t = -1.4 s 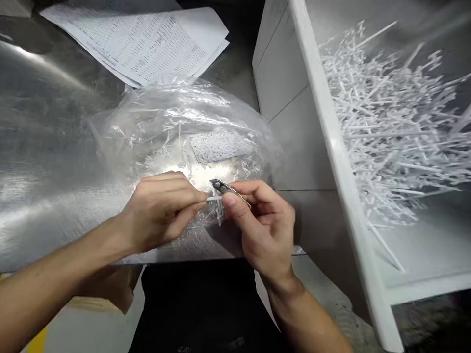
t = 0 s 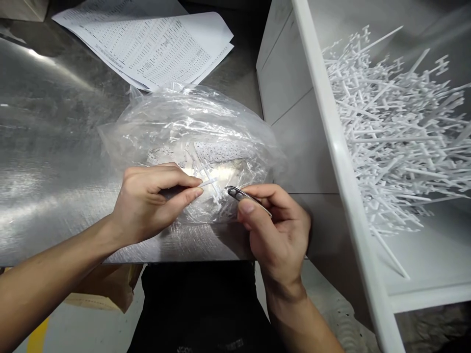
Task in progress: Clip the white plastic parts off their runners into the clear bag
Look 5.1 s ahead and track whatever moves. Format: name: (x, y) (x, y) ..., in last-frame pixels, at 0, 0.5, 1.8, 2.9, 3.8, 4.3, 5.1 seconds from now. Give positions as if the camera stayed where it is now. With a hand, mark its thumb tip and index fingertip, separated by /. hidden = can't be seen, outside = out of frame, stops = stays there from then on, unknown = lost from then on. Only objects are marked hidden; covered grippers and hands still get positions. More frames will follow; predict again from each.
metal nail clippers: (241, 196) (229, 203) (237, 189) (233, 194) (243, 197) (233, 204) (240, 195)
white plastic runner: (210, 182) (210, 183) (219, 201) (219, 200) (219, 190) (214, 182) (213, 182)
left hand: (201, 187)/(203, 188) (202, 187)/(205, 193) (208, 200)/(216, 204) (206, 201)/(212, 202) (206, 193)/(213, 194) (204, 189)/(211, 189) (202, 189)/(212, 189)
right hand: (236, 197)/(238, 197) (224, 208)/(228, 204) (231, 196)/(238, 187) (227, 198)/(232, 193) (240, 199)/(241, 195) (226, 206)/(232, 203) (236, 195)/(239, 193)

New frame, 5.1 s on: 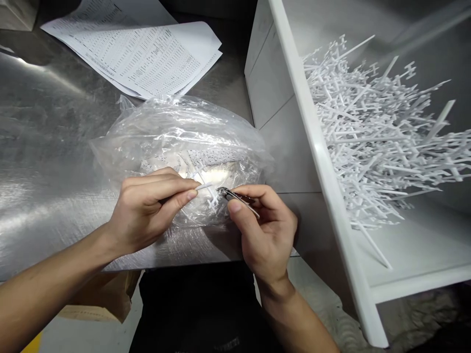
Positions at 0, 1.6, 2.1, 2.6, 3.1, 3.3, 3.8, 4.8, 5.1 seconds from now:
metal nail clippers: (233, 197) hidden hidden (251, 234) (227, 221) (224, 222) (245, 210) (217, 209) (215, 212)
white plastic runner: (207, 185) (25, 333) (79, 289) hidden hidden hidden hidden hidden hidden
white plastic runner: hidden hidden hidden hidden hidden outside hidden (205, 217) (203, 216)
left hand: (196, 193)/(205, 192) (29, 324)/(3, 339) (56, 304)/(56, 299) unknown

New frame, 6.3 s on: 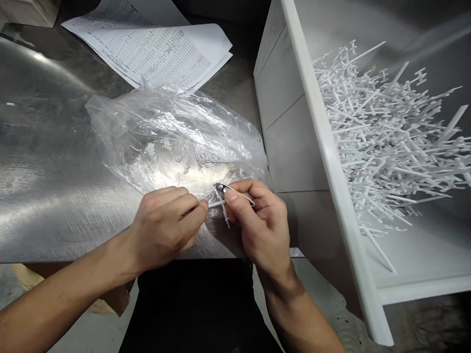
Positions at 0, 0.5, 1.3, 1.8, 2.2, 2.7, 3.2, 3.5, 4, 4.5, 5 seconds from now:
metal nail clippers: (229, 190) (233, 191) (231, 193) (234, 197) (233, 200) (231, 197) (226, 207) (225, 208) (231, 195) (232, 194) (236, 188)
white plastic runner: (222, 203) (217, 204) (219, 209) (209, 194) (206, 191) (208, 188) (206, 188) (206, 187) (207, 181) (214, 197) (218, 202)
left hand: (202, 204)/(196, 219) (200, 203)/(197, 215) (201, 208)/(198, 221) (199, 196)/(197, 199) (197, 193)/(196, 196) (197, 191)/(195, 195) (197, 190)/(194, 194) (196, 190)/(193, 195) (197, 186)/(194, 189) (200, 198)/(207, 196) (202, 203)/(210, 204)
right hand: (226, 187)/(228, 199) (232, 190)/(231, 193) (227, 190)/(227, 194) (232, 196)/(232, 198) (229, 201)/(233, 202) (227, 196)/(227, 199) (221, 208)/(224, 207) (220, 210)/(222, 210) (229, 196)/(228, 195) (225, 199)/(227, 188) (230, 192)/(234, 185)

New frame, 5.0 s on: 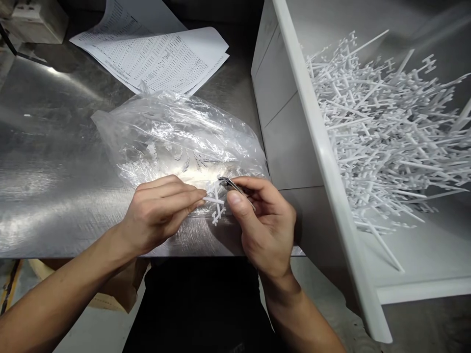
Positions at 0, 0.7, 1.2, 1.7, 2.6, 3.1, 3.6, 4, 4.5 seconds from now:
metal nail clippers: (233, 186) (233, 187) (226, 194) (225, 192) (234, 195) (233, 195) (233, 193) (228, 200) (226, 196)
white plastic runner: (216, 200) (218, 202) (218, 202) (219, 200) (210, 185) (208, 185) (209, 181) stops
left hand: (201, 201)/(208, 202) (203, 201)/(209, 204) (199, 199)/(207, 205) (197, 199)/(206, 204) (196, 191)/(200, 191) stops
right hand: (227, 190)/(231, 183) (230, 186)/(230, 185) (219, 197)/(223, 192) (221, 193)/(222, 191) (232, 193)/(231, 189) (229, 195)/(229, 193) (230, 191)/(229, 194) (222, 200)/(223, 201) (224, 196)/(222, 197)

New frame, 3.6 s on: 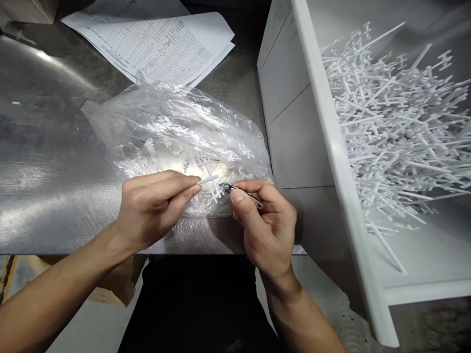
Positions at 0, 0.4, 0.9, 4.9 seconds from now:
right hand: (234, 189)/(232, 192) (226, 199)/(227, 200) (228, 195)/(226, 195) unknown

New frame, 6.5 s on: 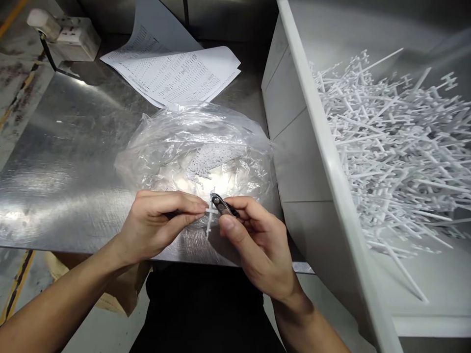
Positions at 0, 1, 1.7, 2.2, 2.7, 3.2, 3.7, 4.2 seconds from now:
metal nail clippers: (222, 206) (231, 199) (226, 201) (226, 200) (227, 197) (225, 210) (221, 208) (223, 198)
white plastic runner: (210, 211) (210, 207) (212, 213) (212, 215) (214, 211) (202, 195) (203, 194) (206, 186)
left hand: (204, 213)/(211, 215) (198, 213)/(208, 215) (201, 216)/(215, 220) (200, 219)/(215, 221) (204, 214)/(215, 214) (196, 202)/(196, 195) (197, 200)/(196, 194) (199, 188)/(200, 182)
right hand: (219, 214)/(217, 212) (229, 200)/(227, 211) (226, 203)/(221, 210) (227, 203)/(220, 208) (228, 198)/(223, 210) (226, 209)/(224, 219) (219, 210)/(217, 216) (222, 197)/(219, 212)

